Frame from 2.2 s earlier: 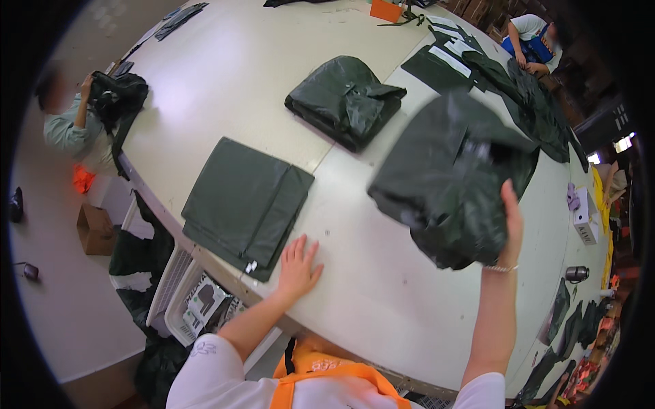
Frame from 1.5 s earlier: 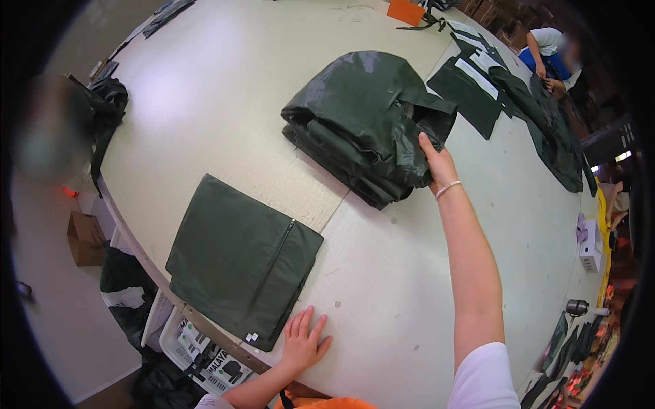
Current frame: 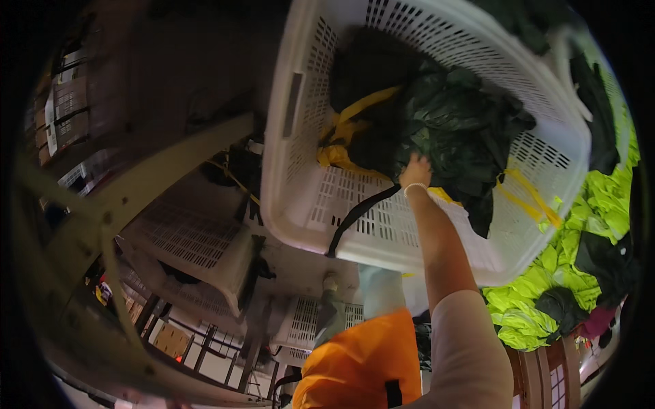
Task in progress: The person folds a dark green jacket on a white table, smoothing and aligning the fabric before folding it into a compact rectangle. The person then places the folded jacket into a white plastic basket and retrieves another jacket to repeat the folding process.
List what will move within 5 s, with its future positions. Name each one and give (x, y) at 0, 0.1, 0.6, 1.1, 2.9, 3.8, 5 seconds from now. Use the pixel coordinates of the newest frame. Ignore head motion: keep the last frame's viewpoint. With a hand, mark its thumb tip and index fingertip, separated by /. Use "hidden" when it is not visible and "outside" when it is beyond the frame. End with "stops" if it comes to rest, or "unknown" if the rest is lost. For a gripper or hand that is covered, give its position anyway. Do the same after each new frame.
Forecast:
dark green hooded jacket: (455, 123) (455, 123) (445, 166) outside outside outside (149, 390)
left hand: (174, 391)/(145, 393) (174, 390)/(146, 393) (173, 386)/(137, 387) outside outside outside (134, 397)/(138, 396)
right hand: (404, 167)/(414, 151) (412, 160)/(421, 135) (483, 204)/(482, 197) outside outside unknown

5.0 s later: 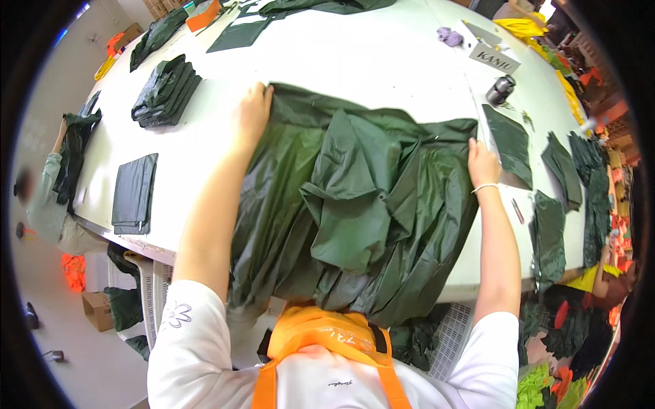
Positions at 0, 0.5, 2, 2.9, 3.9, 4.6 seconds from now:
dark green hooded jacket: (353, 204) (353, 213) (327, 228) (327, 224) (348, 222) (336, 224)
left hand: (270, 91)/(260, 95) (285, 137)/(276, 136) (340, 229)/(361, 227) (334, 244)/(335, 226) (278, 199)/(281, 183) (351, 238)/(352, 231)
right hand: (472, 142)/(478, 154) (435, 167)/(446, 163) (385, 213)/(387, 224) (363, 215)/(357, 214) (432, 208)/(435, 207) (436, 193)/(442, 202)

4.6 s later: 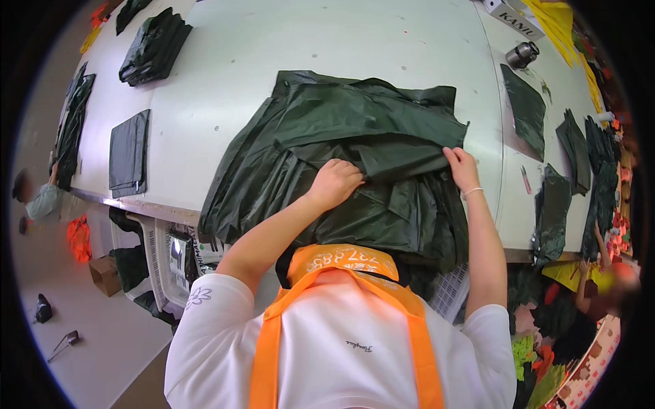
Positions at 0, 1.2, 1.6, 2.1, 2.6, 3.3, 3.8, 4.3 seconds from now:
dark green hooded jacket: (343, 169) (350, 177) (376, 174) (394, 166) (401, 157) (404, 151) (408, 149) (380, 156)
pink thread snips: (526, 180) (526, 180) (526, 180) (524, 175) (478, 139) (474, 125) (480, 130) (508, 165)
left hand: (359, 186)/(361, 178) (300, 64)/(304, 75) (316, 102)/(305, 96) (448, 132)/(437, 120) (453, 131)/(449, 128) (456, 126)/(452, 125) (456, 124)/(452, 117) (327, 115)/(327, 106)
right hand: (450, 147)/(455, 157) (357, 203)/(360, 192) (360, 206)/(364, 205) (522, 182)/(526, 178) (468, 144)/(472, 140) (464, 133)/(468, 131) (462, 133)/(461, 133) (504, 169)/(510, 164)

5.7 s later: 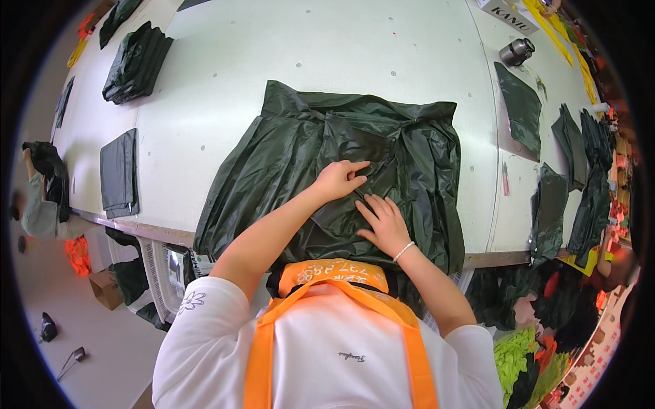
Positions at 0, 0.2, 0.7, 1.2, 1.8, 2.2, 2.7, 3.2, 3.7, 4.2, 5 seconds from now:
dark green hooded jacket: (343, 179) (341, 180) (336, 184) (334, 181) (338, 183) (341, 182) (341, 182) (341, 181) (343, 177) (341, 172) (358, 173)
left hand: (364, 177)/(368, 164) (364, 155)/(365, 166) (364, 153)/(366, 164) (347, 199)/(352, 184) (357, 189)/(359, 176) (356, 161)/(356, 152) (354, 153)/(355, 140) (353, 126)/(354, 118) (346, 113)/(344, 100) (369, 131)/(374, 103) (408, 122)/(403, 113)
right hand: (360, 230)/(361, 205) (366, 195)/(369, 195) (366, 222)/(361, 208) (367, 176)/(378, 174) (364, 170)/(368, 169) (365, 157)/(365, 153) (365, 148)/(366, 144) (364, 138)/(366, 133) (363, 131)/(372, 129) (377, 108)/(386, 108) (418, 118)/(421, 117)

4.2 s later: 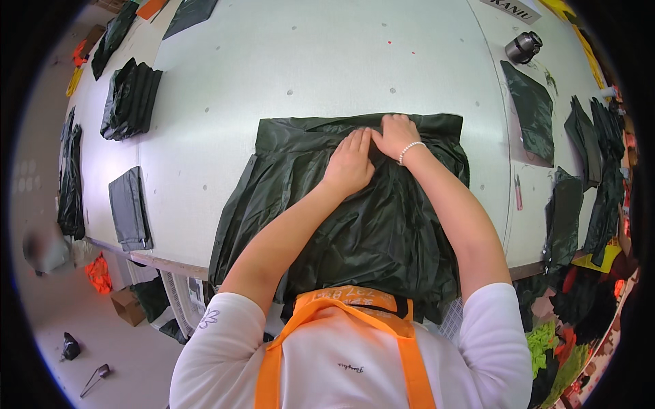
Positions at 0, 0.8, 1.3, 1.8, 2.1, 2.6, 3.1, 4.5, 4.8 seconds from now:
dark green hooded jacket: (343, 207) (359, 207) (362, 204) (361, 208) (352, 214) (345, 222) (316, 261) (304, 273) (303, 271)
pink thread snips: (518, 192) (518, 192) (518, 192) (518, 192) (518, 192) (474, 159) (264, 199) (242, 208) (252, 204)
left hand: (369, 160)/(371, 130) (411, 144)/(405, 133) (413, 132)/(407, 135) (308, 144)/(300, 140) (279, 168)/(257, 163) (269, 163)/(268, 163) (271, 185)/(271, 177) (265, 192)/(255, 194) (269, 192)/(257, 192)
right hand: (377, 131)/(386, 129) (421, 137)/(425, 136) (420, 137)/(422, 133) (431, 136)/(433, 133) (516, 185)/(524, 178) (472, 163)/(473, 159) (279, 191)/(289, 172) (266, 200)/(271, 180) (274, 187)/(273, 177)

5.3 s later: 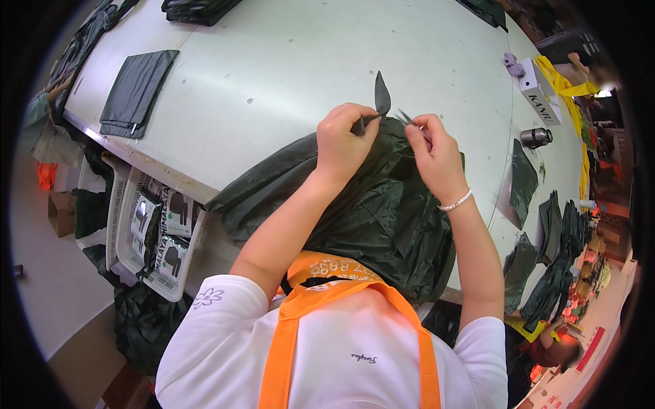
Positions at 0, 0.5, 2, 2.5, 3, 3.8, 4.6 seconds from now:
dark green hooded jacket: (368, 204) (366, 207) (395, 200) (406, 244) (399, 370) (438, 239) (366, 160)
pink thread snips: (414, 127) (394, 124) (501, 243) stops
left hand: (374, 118)/(370, 113) (372, 119)/(369, 113) (452, 199)/(418, 183) (460, 254)/(462, 250) outside unknown
right hand: (406, 128)/(415, 127) (388, 129)/(398, 126) (486, 231)/(494, 230) (450, 234)/(456, 220) (456, 328)/(456, 322) unknown

